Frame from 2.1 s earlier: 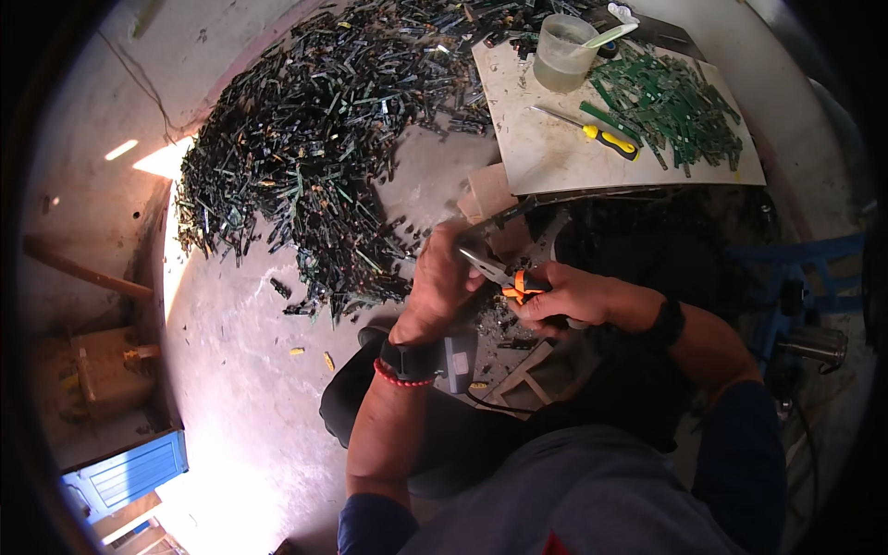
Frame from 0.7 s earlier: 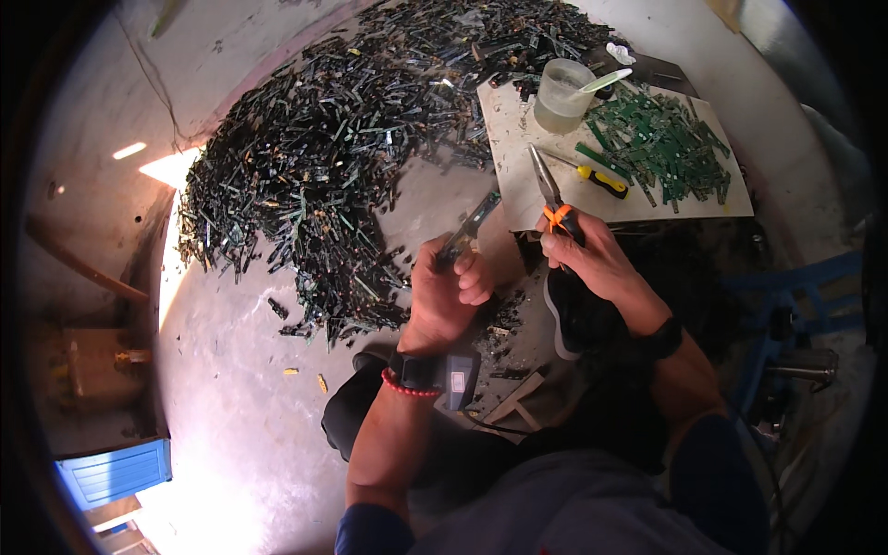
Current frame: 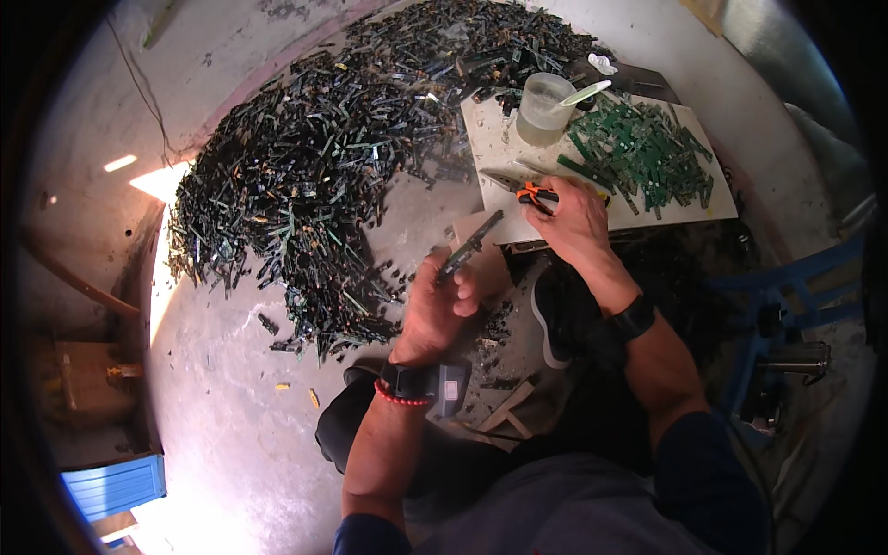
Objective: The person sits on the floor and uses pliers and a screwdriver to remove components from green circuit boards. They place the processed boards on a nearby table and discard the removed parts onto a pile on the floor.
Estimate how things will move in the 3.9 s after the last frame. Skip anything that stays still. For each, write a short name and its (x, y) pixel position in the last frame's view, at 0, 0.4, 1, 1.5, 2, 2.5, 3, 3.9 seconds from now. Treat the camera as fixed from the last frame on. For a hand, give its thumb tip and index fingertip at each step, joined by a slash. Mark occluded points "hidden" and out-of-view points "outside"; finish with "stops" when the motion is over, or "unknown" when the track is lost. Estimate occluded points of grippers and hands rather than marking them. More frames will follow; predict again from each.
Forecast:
narrow green circuit board: (470, 244) (479, 245) (486, 248) (482, 246) (478, 252) (468, 267) (467, 270) (461, 251)
left hand: (438, 247)/(453, 280) (443, 247)/(461, 278) (458, 249)/(483, 271) (454, 251)/(471, 285) (447, 254)/(469, 290) (446, 266)/(468, 297) (443, 272)/(464, 295) (415, 247)/(441, 259)
right hand: (534, 201)/(548, 184) (500, 240)/(493, 249) (502, 234)/(484, 235) (502, 226)/(484, 230) (500, 237)/(480, 237) (492, 246)/(474, 246) (483, 248)/(474, 251) (495, 232)/(507, 234)

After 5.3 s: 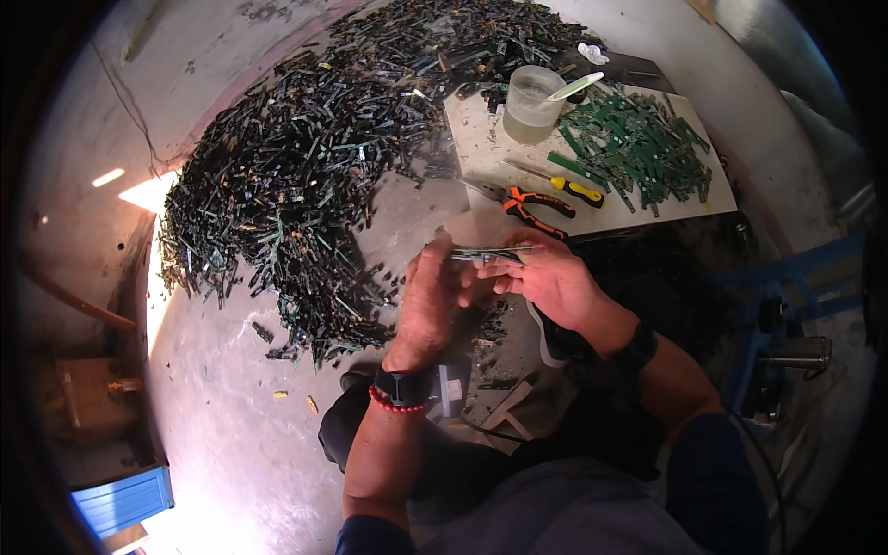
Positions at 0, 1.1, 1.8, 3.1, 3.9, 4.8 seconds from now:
yellow-handled screwdriver: (559, 182) (571, 170) (562, 241) (520, 261) (475, 305) (471, 296)
narrow green circuit board: (490, 251) (475, 243) (449, 249) (440, 261) (417, 280) (420, 278)
left hand: (441, 235)/(457, 263) (432, 235)/(448, 258) (413, 245)/(429, 266) (403, 249)/(421, 265) (384, 250)/(398, 265) (386, 246)/(408, 262)
right hand: (527, 249)/(504, 244) (591, 193)/(594, 177) (589, 244)/(579, 237) (547, 251)/(541, 255) (494, 304)/(473, 313) (481, 304)/(468, 291)

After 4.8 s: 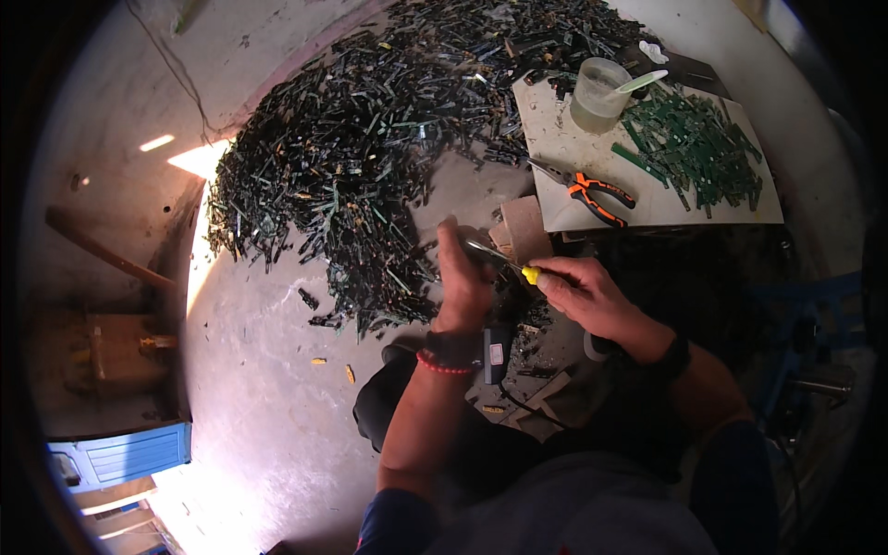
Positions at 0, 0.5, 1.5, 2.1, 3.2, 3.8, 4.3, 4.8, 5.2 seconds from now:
yellow-handled screwdriver: (530, 275) (519, 274) (508, 263) (511, 261) (536, 249) (524, 242) (497, 262) (507, 387) (583, 440)
narrow green circuit board: (480, 253) (474, 236) (477, 234) (481, 235) (493, 233) (472, 231) (451, 247) (456, 372) (509, 418)
left hand: (450, 219)/(470, 236) (446, 212)/(488, 232) (453, 215)/(490, 239) (462, 216)/(499, 240) (467, 218)/(508, 254) (455, 222)/(484, 249) (433, 246)/(467, 272) (441, 367)/(465, 393) (491, 408)/(510, 437)
right hand: (539, 282)/(527, 269) (526, 290)/(524, 263) (521, 265)/(514, 281) (531, 259)/(517, 279) (545, 264)/(553, 254) (539, 257)/(544, 238) (508, 281)/(513, 257) (517, 393)/(529, 399) (595, 454)/(590, 438)

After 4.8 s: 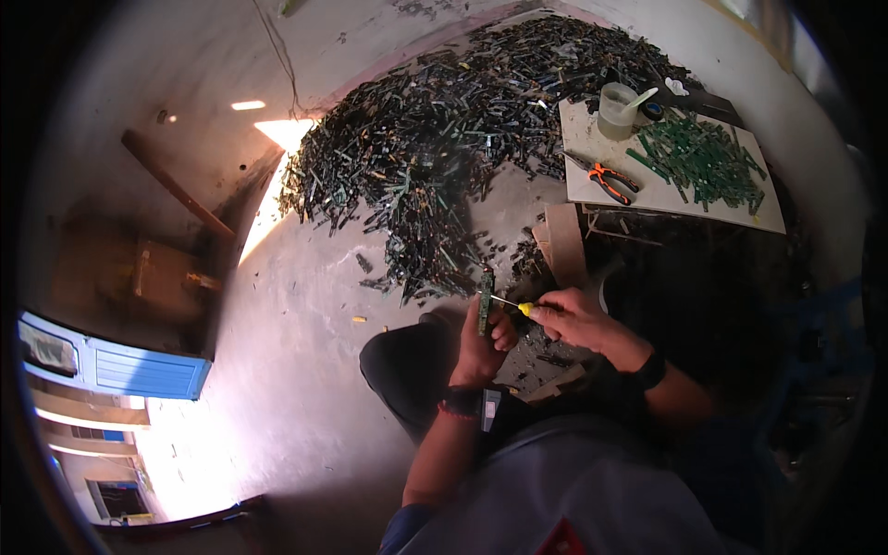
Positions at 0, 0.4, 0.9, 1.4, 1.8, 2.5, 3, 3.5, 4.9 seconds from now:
yellow-handled screwdriver: (524, 308) (583, 359) (595, 349) (587, 351) (583, 352) (586, 342) (598, 341) (597, 342) (590, 336)
narrow green circuit board: (486, 301) (523, 337) (516, 342) (527, 344) (524, 343) (546, 326) (552, 334) (557, 333) (555, 326)
left hand: (475, 296)/(490, 321) (510, 326)/(521, 356) (507, 336)/(520, 361) (518, 336)/(532, 364) (516, 335)/(532, 363) (537, 319)/(552, 355) (545, 328)/(561, 357) (553, 326)/(567, 354) (548, 321)/(561, 353)
right hand: (532, 313)/(541, 325) (592, 371)/(589, 362) (607, 358)/(598, 356) (596, 359)/(589, 352) (593, 358)/(585, 360) (587, 354)/(590, 340) (603, 348)/(593, 348) (607, 342)/(594, 348) (594, 343)/(588, 338)

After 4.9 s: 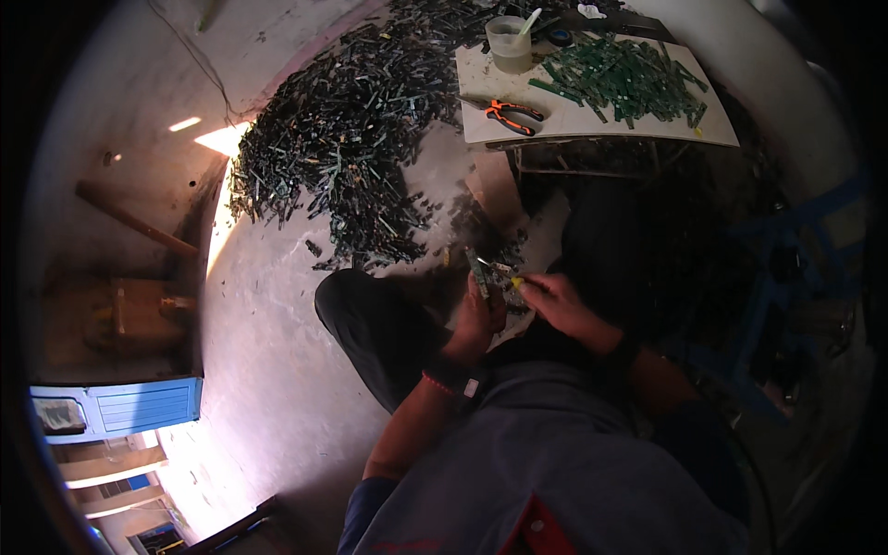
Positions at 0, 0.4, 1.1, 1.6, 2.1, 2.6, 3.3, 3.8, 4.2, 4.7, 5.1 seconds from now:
yellow-handled screwdriver: (518, 280) (520, 284) (519, 287) (516, 290) (531, 260) (570, 141) (553, 98) stops
narrow green circuit board: (479, 275) (485, 278) (489, 281) (480, 278) (510, 290) (481, 283) (475, 282) (493, 283) (496, 257) (497, 278) (499, 237)
left hand: (471, 271)/(490, 302) (479, 276)/(499, 298) (495, 287)/(496, 286) (469, 278)/(489, 307) (503, 291)/(511, 305) (473, 283)/(489, 310) (466, 284)/(483, 313) (482, 282)/(494, 313) (487, 272)/(500, 304) (492, 285)/(498, 313) (491, 289)/(493, 318)
right hand: (524, 287)/(518, 282) (530, 280)/(519, 290) (531, 284)/(522, 297) (525, 287)/(518, 299) (537, 261)/(527, 270) (572, 160)/(579, 137) (506, 253)/(498, 223) (496, 286)/(481, 262) (495, 251)/(499, 248) (503, 271)/(496, 267) (499, 260)/(497, 267)

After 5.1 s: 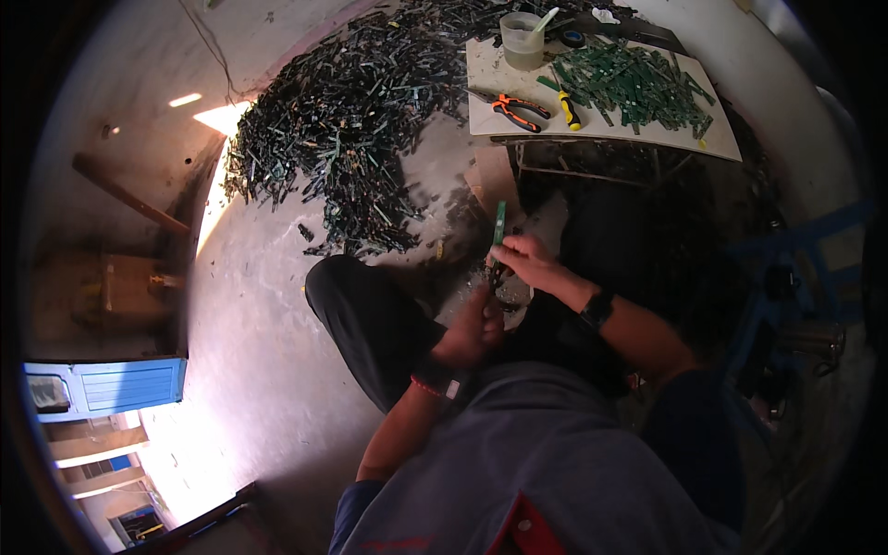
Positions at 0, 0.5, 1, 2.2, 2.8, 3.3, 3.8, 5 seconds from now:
orange-handled pliers: (501, 103) (501, 103) (501, 103) (501, 103) (501, 103) (501, 103) (503, 105) (509, 255)
narrow green circuit board: (498, 232) (479, 267) (470, 266) (732, 220) (500, 297) (495, 279) (489, 274) (459, 271)
left hand: (487, 284)/(486, 313) (489, 289)/(486, 318) (496, 296)/(491, 316) (483, 282)/(484, 308) (467, 283)/(475, 313) (489, 282)/(500, 316) (477, 281)/(487, 310) (452, 276)/(467, 300)
right hand: (496, 255)/(493, 262) (488, 273)/(493, 270) (488, 274)/(496, 278) (711, 225)/(704, 233) (527, 290)/(525, 289) (499, 283)/(503, 286) (520, 121)/(536, 92) (527, 275)/(520, 243)

